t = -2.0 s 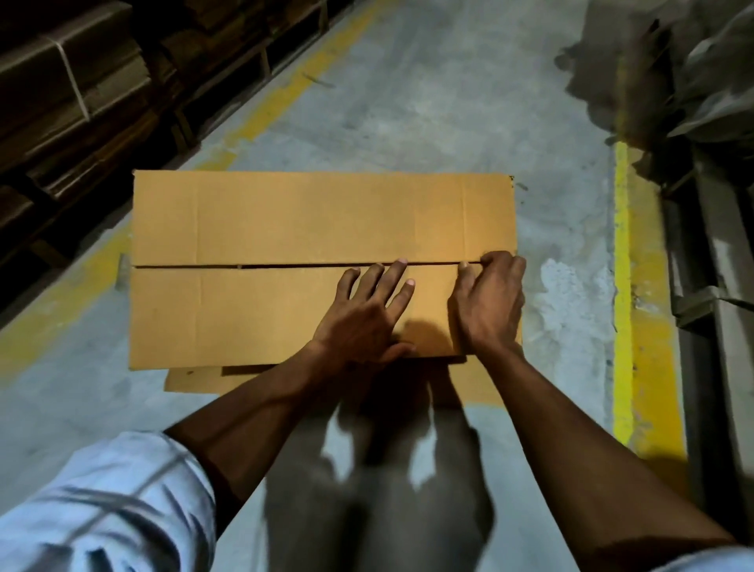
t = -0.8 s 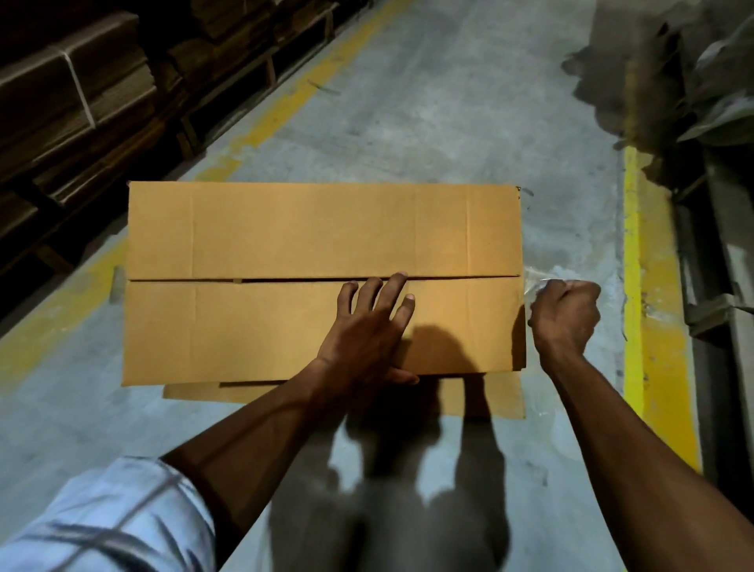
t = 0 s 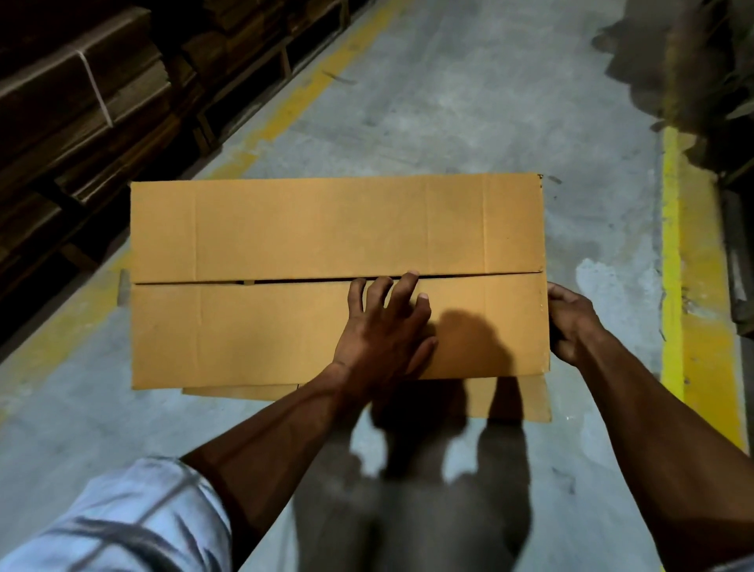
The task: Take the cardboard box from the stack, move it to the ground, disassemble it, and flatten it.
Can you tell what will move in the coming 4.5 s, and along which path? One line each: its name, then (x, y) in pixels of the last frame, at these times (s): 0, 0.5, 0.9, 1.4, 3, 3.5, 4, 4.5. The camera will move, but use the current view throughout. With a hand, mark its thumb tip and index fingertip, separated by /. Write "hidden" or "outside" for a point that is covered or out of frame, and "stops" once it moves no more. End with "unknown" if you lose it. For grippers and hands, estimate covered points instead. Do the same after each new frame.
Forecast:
brown Crompton cardboard box: (339, 280) (340, 287) (336, 277) (327, 285) (339, 257) (360, 237) (371, 302) (364, 310)
left hand: (427, 335)/(412, 297) (427, 345)/(413, 305) (417, 343)/(399, 296) (413, 343)/(389, 281) (223, 263)/(169, 226) (188, 235)/(160, 182) (219, 340)/(217, 284) (193, 345)/(224, 309)
right hand: (533, 300)/(523, 289) (600, 296)/(588, 295) (447, 289)/(448, 278) (479, 254)/(482, 265) (476, 228)/(501, 216) (585, 203)/(578, 214) unknown

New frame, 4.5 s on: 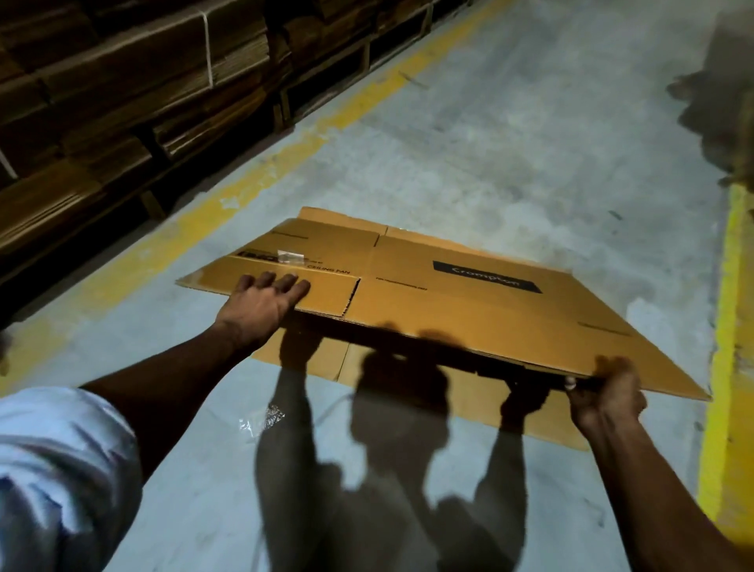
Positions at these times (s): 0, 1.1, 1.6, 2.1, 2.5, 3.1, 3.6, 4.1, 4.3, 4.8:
left hand: (271, 304)/(303, 275) (361, 285)/(333, 233) unknown
right hand: (587, 363)/(597, 374) (501, 310)/(524, 284) unknown

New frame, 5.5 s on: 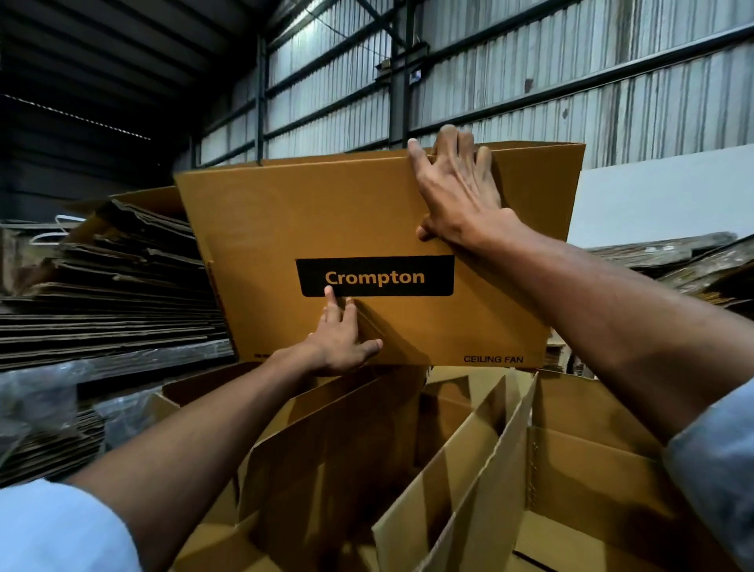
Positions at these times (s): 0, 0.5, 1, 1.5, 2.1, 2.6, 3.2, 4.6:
brown Crompton cardboard box: (383, 259) (251, 241) hidden hidden hidden hidden hidden hidden
left hand: (379, 344)/(348, 299) (182, 392)/(135, 287) unknown
right hand: (427, 234)/(423, 144) (320, 173)/outside unknown

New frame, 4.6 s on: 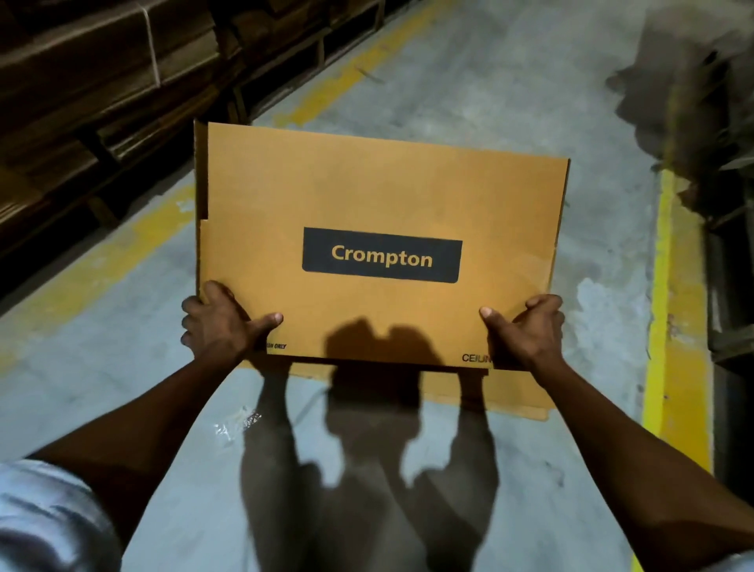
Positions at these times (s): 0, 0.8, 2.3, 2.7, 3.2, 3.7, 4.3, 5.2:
brown Crompton cardboard box: (379, 250) (381, 263) (397, 260) (396, 259) (398, 256) (388, 264) (398, 256) (385, 248)
left hand: (278, 317)/(219, 301) (269, 221)/(204, 203) (244, 252)/(204, 246) (217, 243)/(200, 241) (185, 226)/(184, 234) (175, 252)/(176, 253) (222, 238)/(203, 242) (441, 308)/(445, 250)
right hand: (484, 308)/(529, 304) (517, 264)/(554, 236) (306, 316)/(303, 259) (310, 316)/(301, 258) (317, 320)/(305, 258) (324, 330)/(307, 268) (328, 322)/(310, 260) (471, 281)/(473, 256)

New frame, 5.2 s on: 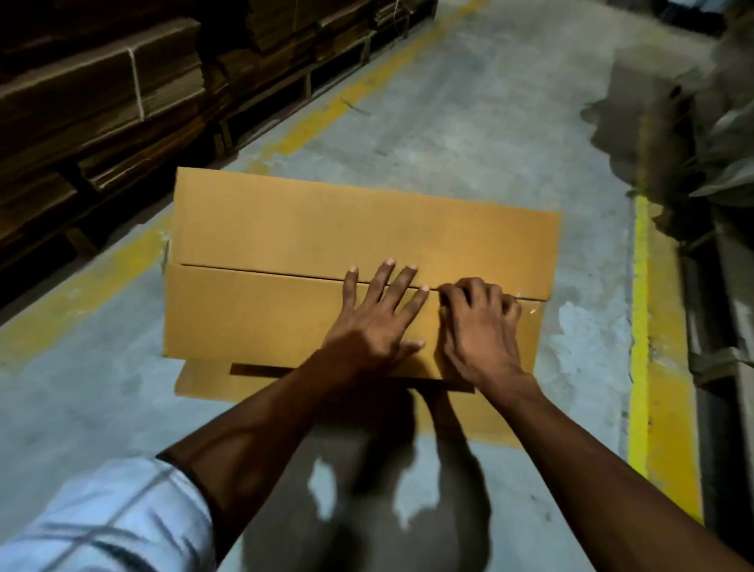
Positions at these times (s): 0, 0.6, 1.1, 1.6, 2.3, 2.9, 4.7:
brown Crompton cardboard box: (359, 281) (362, 275) (361, 277) (363, 287) (368, 289) (366, 286) (335, 248)
left hand: (416, 341)/(420, 282) (419, 348)/(413, 277) (415, 355)/(408, 281) (412, 363)/(407, 290) (411, 364)/(405, 284) (420, 326)/(423, 308) (204, 252)/(170, 196)
right hand: (445, 313)/(447, 288) (524, 296)/(529, 295) (563, 322)/(565, 313) (517, 312)/(513, 310) (558, 335)/(554, 340) (433, 299)/(446, 224) (471, 233)/(498, 232)

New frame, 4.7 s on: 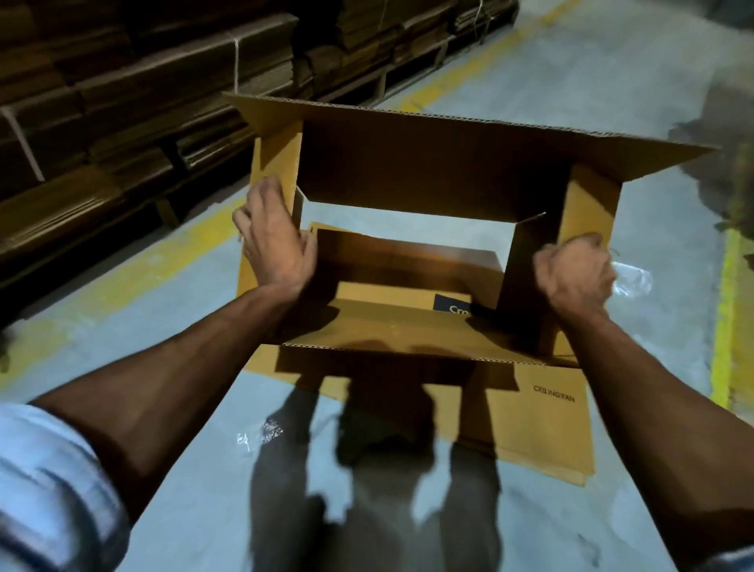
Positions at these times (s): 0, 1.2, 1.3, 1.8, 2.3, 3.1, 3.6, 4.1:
brown Crompton cardboard box: (436, 242) (430, 309) (425, 312) (420, 317) (424, 333) hidden hidden hidden
left hand: (294, 233)/(272, 176) (307, 324)/(331, 300) (301, 326)/(330, 300) (305, 340)/(332, 314) (344, 338)/(329, 317) unknown
right hand: (560, 244)/(589, 247) (557, 373)/(575, 379) (547, 378)/(570, 386) (534, 391)/(550, 401) (537, 405)/(525, 416) unknown

